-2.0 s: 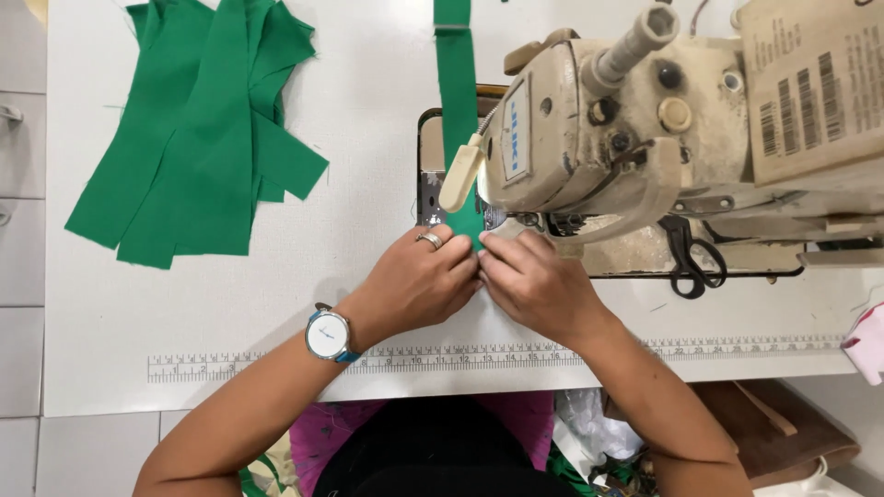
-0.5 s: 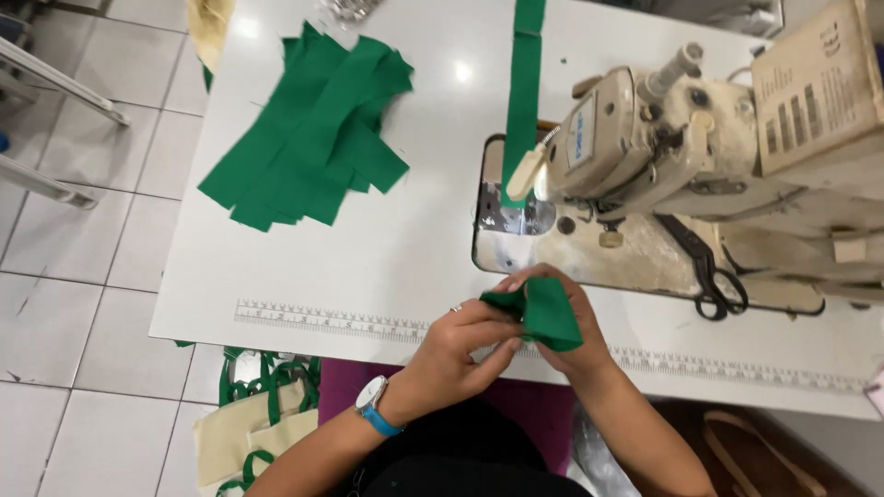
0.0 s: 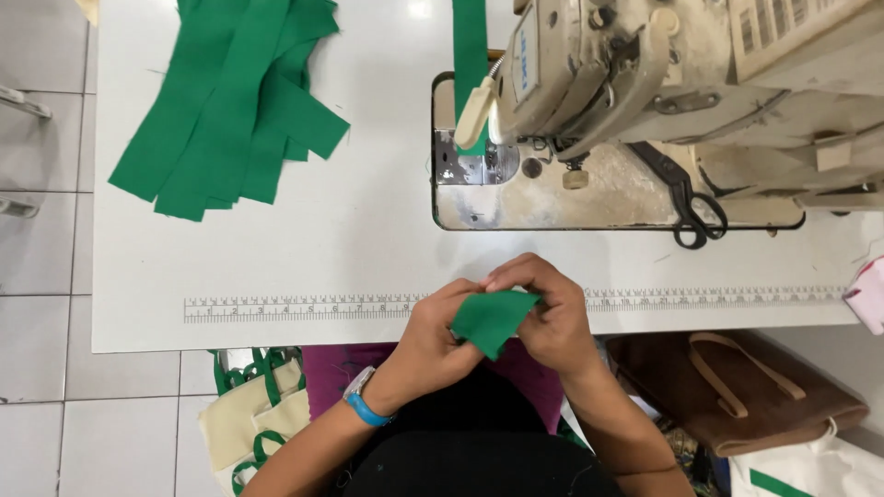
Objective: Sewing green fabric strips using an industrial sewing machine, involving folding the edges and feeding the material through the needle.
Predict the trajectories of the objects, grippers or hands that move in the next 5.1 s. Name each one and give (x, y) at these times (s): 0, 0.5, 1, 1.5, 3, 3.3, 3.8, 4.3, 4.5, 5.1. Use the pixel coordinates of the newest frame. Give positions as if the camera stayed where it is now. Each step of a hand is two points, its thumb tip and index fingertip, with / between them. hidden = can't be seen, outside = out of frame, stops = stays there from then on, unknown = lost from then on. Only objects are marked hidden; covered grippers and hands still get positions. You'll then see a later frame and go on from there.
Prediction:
green fabric strip: (492, 318) (519, 309) (508, 324) (515, 309) (523, 299) (510, 287) (493, 277) (479, 269) (482, 260) (480, 260)
left hand: (504, 326)/(504, 314) (500, 313)/(501, 282) (490, 287)/(494, 250) (478, 268)/(482, 254) (492, 272)/(496, 267) (483, 240)/(486, 238) (493, 192)/(482, 194) (486, 213)/(487, 205) (487, 213)/(496, 195) (491, 216)/(499, 194)
right hand: (491, 303)/(490, 285) (517, 288)/(519, 262) (524, 307)/(528, 268) (532, 295)/(535, 285) (511, 277)/(505, 266) (508, 262)/(499, 251) (489, 247)/(500, 214) (532, 209)/(492, 193) (531, 209)/(494, 194) (527, 190)/(497, 175)

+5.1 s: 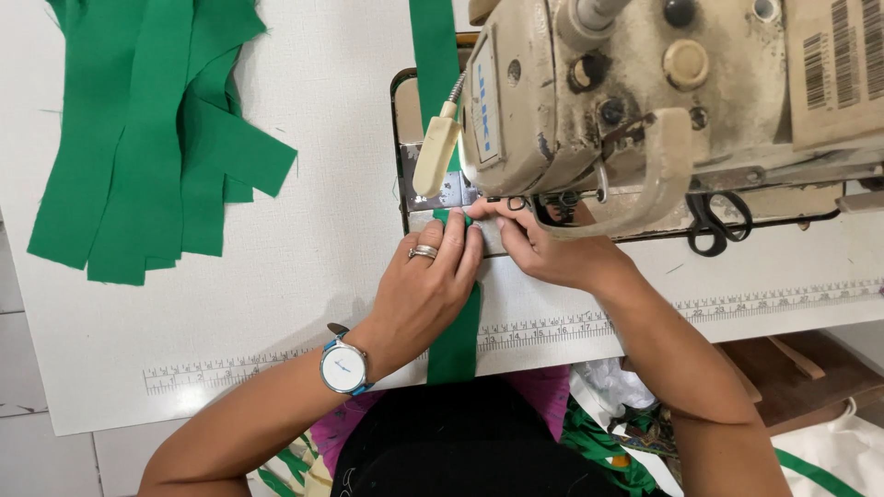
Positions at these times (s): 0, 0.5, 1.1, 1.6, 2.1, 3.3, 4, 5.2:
green fabric strip: (460, 306) (460, 295) (466, 285) (462, 263) (461, 245) (456, 236) (455, 204) (441, 122)
left hand: (470, 251)/(478, 226) (468, 240)/(478, 213) (467, 226)/(476, 192) (474, 302)/(460, 298) (492, 297)/(473, 288) (471, 343)/(460, 339) (498, 319)/(485, 252) (475, 258)/(473, 251)
right hand: (511, 219)/(474, 202) (521, 214)/(485, 206) (527, 196)/(529, 222) (515, 209)/(472, 205) (486, 274)/(482, 276) (476, 230)/(464, 231) (478, 281)/(486, 284) (475, 242)/(470, 244)

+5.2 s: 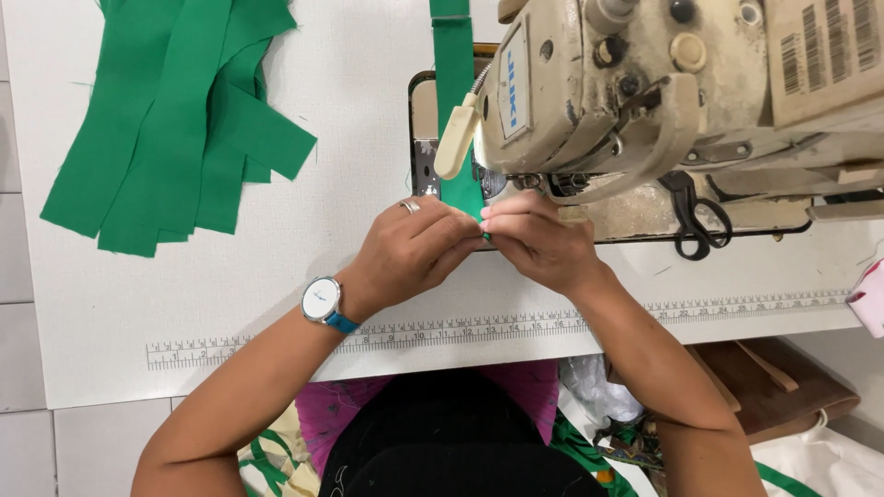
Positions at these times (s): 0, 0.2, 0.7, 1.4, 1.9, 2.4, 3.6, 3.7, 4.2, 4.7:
green fabric strip: (454, 117) (452, 111) (449, 89) (445, 49) stops
green fabric strip: (171, 117) (171, 117) (171, 117) (171, 117) (148, 67) (438, 335) (493, 322) (496, 326) (473, 293) (473, 297)
left hand: (484, 239)/(484, 231) (488, 248)/(487, 243) (483, 252)/(479, 221) (227, 83)/(231, 62) (108, 74)/(122, 79) (420, 354)/(408, 340) (433, 307)/(444, 291) (435, 303)/(446, 295) (468, 212)/(461, 210) (479, 228)/(474, 203)
right hand: (483, 228)/(479, 228) (482, 241)/(484, 242) (485, 235)/(485, 224) (526, 207)/(522, 174) (499, 237)/(488, 213) (451, 307)/(446, 324) (498, 315)/(500, 291) (498, 313)/(497, 295) (488, 289)/(489, 254) (519, 243)/(493, 225)

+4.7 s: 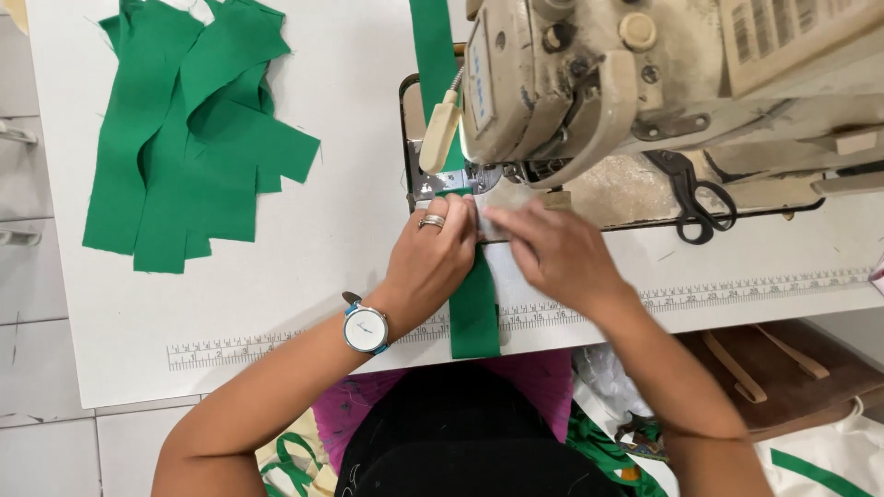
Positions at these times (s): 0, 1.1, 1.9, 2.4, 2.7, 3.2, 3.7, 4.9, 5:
green fabric strip: (474, 290) (466, 276) (463, 223) (466, 221) (459, 197) (455, 212) (456, 210) (440, 101) (437, 92)
left hand: (474, 222)/(467, 197) (480, 233)/(472, 216) (502, 264)/(494, 222) (485, 236)/(469, 185) (454, 271)/(447, 262) (456, 286)/(469, 290) (478, 294)/(480, 294) (475, 224)/(471, 215) (479, 225)/(473, 210)
right hand: (513, 235)/(487, 218) (529, 199)/(492, 187) (479, 259)/(494, 257) (481, 215)/(474, 212) (480, 206)/(465, 201) (477, 221)/(463, 223) (473, 279)/(484, 285) (480, 233)/(478, 210) (479, 232)/(478, 202)

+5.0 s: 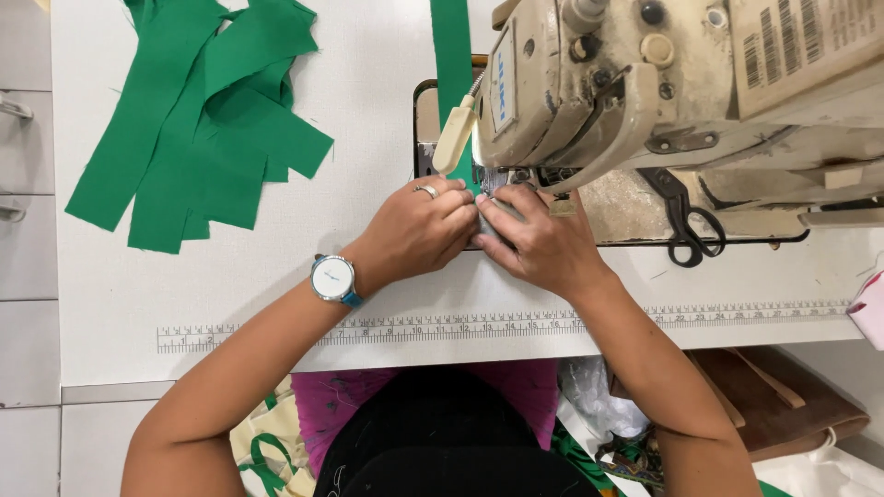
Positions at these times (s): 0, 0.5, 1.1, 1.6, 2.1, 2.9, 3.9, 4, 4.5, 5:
green fabric strip: (453, 94) (448, 67) stops
green fabric strip: hidden hidden (265, 109) (470, 316) (501, 404) (507, 337) (472, 299) (474, 302) (470, 276) (474, 278)
left hand: (482, 226)/(478, 211) (465, 209)/(465, 184) (254, 38)/(253, 49) (471, 356)/(456, 352) (491, 346)/(490, 340) (461, 306)/(481, 286) (472, 211)/(470, 215) (474, 228)/(471, 219) (481, 206)/(470, 186) (480, 204)/(468, 194)
right hand: (482, 233)/(482, 204) (509, 217)/(500, 184) (527, 212)/(522, 191) (463, 315)/(436, 303) (490, 369)/(475, 370) (538, 321)/(522, 299) (475, 294)/(482, 261) (500, 263)/(490, 243) (523, 216)/(481, 187) (531, 207)/(489, 186)

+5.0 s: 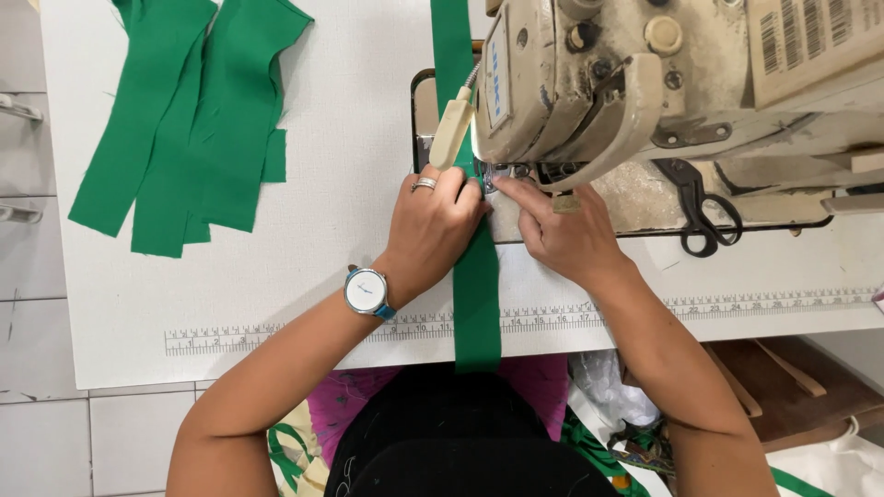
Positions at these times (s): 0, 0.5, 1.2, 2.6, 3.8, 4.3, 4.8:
green fabric strip: (477, 273) (470, 253) (467, 231) (459, 176) (463, 168) (455, 118) (449, 72)
left hand: (481, 197)/(469, 186) (486, 300)/(471, 300) (512, 311)/(501, 266) (462, 222)/(469, 223) (484, 261)/(491, 257) (483, 248)/(479, 229) (469, 205)/(462, 187)
right hand: (534, 199)/(489, 178) (510, 218)/(487, 213) (487, 310)/(497, 299) (481, 201)/(473, 195) (492, 252)/(497, 255) (486, 238)/(484, 232) (490, 219)/(481, 192)

